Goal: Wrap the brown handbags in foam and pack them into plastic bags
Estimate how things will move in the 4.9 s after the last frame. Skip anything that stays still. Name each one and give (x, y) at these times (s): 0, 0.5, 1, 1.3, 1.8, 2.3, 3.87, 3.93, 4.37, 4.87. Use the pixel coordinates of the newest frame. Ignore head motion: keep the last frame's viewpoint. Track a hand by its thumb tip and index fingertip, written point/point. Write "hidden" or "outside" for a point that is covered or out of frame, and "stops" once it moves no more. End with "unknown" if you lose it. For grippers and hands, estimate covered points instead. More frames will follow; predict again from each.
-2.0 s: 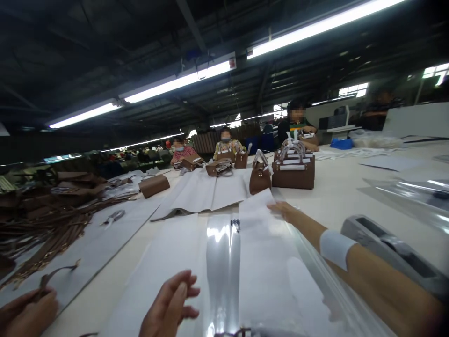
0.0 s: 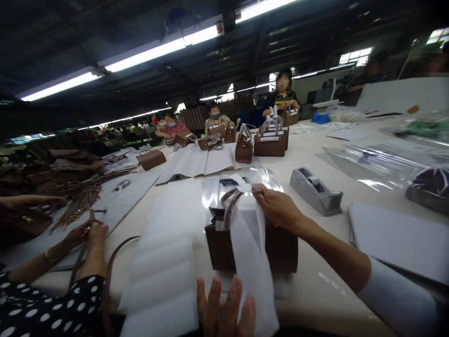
brown handbag: (251, 242) (252, 237) (270, 244) (265, 240) (263, 241) (259, 235) (264, 235) (262, 235) stops
white foam sheet: (247, 234) (252, 209) (257, 194) (258, 192) (263, 247) (266, 221) (266, 221) (264, 221) (262, 221) (259, 220)
left hand: (253, 312)/(254, 298) (240, 279)/(246, 274) (258, 249)/(257, 252) (256, 239)/(255, 240) (289, 205)/(283, 206) (287, 240)/(290, 230) (297, 265)/(301, 252) (296, 264)/(299, 251) unknown
right hand: (255, 190)/(252, 187) (251, 177)/(250, 180) unknown

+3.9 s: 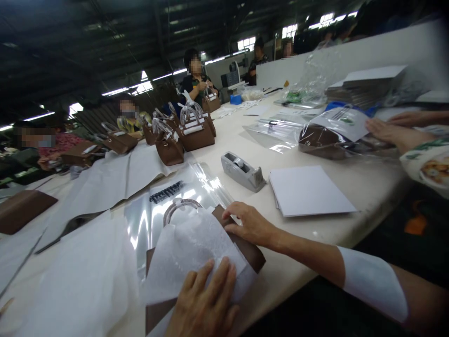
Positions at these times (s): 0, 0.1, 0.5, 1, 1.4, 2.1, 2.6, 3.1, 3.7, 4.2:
brown handbag: (202, 264) (201, 262) (201, 260) (201, 257) (201, 267) (197, 271) (199, 272) (199, 272) (202, 270) (189, 279)
white foam sheet: (193, 255) (191, 255) (190, 254) (189, 253) (188, 259) (184, 260) (187, 261) (187, 260) (191, 261) (173, 272)
piece of clear tape: hidden hidden hidden (262, 179) (233, 248) (225, 267) (237, 277) (240, 275) (240, 275) hidden
right hand: (231, 220)/(228, 217) (238, 195)/(236, 191) (246, 157)/(248, 160) (258, 175)/(263, 181) (231, 248)/(239, 252) (219, 272)/(225, 270) (230, 282)/(240, 285) (236, 284)/(245, 281) (259, 273)/(272, 270) (169, 299)/(165, 260)

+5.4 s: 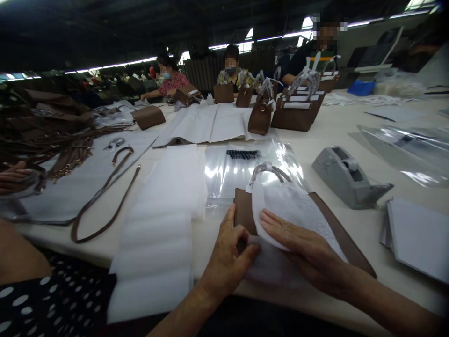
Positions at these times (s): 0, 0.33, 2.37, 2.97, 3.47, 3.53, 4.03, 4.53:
brown handbag: (298, 234) (291, 228) (289, 231) (280, 233) (280, 231) (281, 231) (286, 230) (290, 231)
white foam sheet: (295, 223) (286, 220) (287, 230) (281, 226) (280, 231) (282, 230) (286, 228) (289, 229)
piece of clear tape: hidden hidden (397, 188) (254, 259) (253, 254) (253, 255) (257, 256) hidden
left hand: (254, 245)/(250, 246) (248, 242)/(244, 239) (239, 263)/(253, 254) (242, 268)/(257, 258) (245, 270)/(252, 261) (244, 269)/(252, 260) (245, 267)/(258, 255) (259, 266)/(263, 260)
right hand: (285, 248)/(265, 226) (281, 266)/(251, 255) (390, 187)/(392, 197) (258, 254)/(253, 262) (269, 287)/(265, 279) (271, 296)/(269, 292) (266, 275)/(257, 273) unknown

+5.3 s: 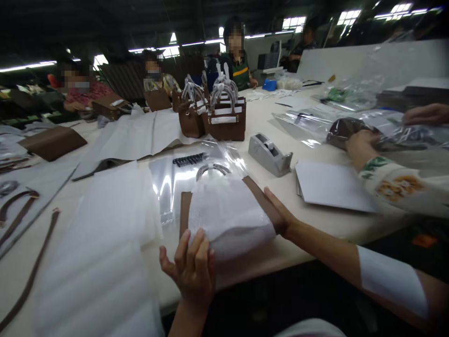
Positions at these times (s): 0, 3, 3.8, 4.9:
brown handbag: (230, 213) (297, 173) (287, 171) (287, 171)
white foam sheet: (228, 213) (297, 172) (283, 170) (283, 170)
clear plastic bag: (189, 180) (203, 185) (206, 189) (210, 186)
left hand: (209, 247)/(209, 241) (199, 209)/(199, 204) (193, 197)/(194, 201) (200, 186)/(200, 191)
right hand: (262, 186)/(247, 200) (238, 207)/(234, 193) (214, 141)/(224, 133) (216, 196)/(215, 199)

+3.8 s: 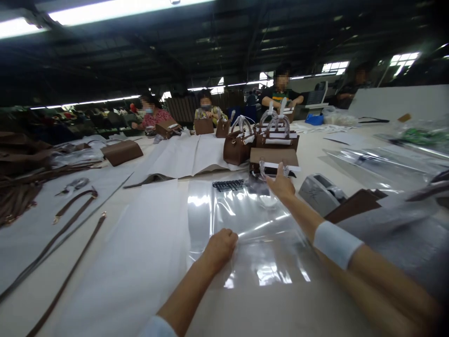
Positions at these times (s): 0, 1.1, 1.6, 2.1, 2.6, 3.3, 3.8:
clear plastic bag: (247, 229) (257, 228) (258, 227) (259, 224) (248, 225) (246, 226) (250, 227)
left hand: (235, 242)/(234, 246) (250, 233)/(249, 238) (251, 244)/(249, 240) (249, 223)/(242, 228) (254, 264)/(253, 251) (239, 241)/(238, 241) (246, 248)/(240, 255)
right hand: (268, 177)/(279, 169) (266, 249)/(264, 253) (265, 245)/(257, 233) (265, 250)/(255, 242) (280, 246)/(273, 241) (263, 234)/(262, 237) (271, 245)/(267, 237)

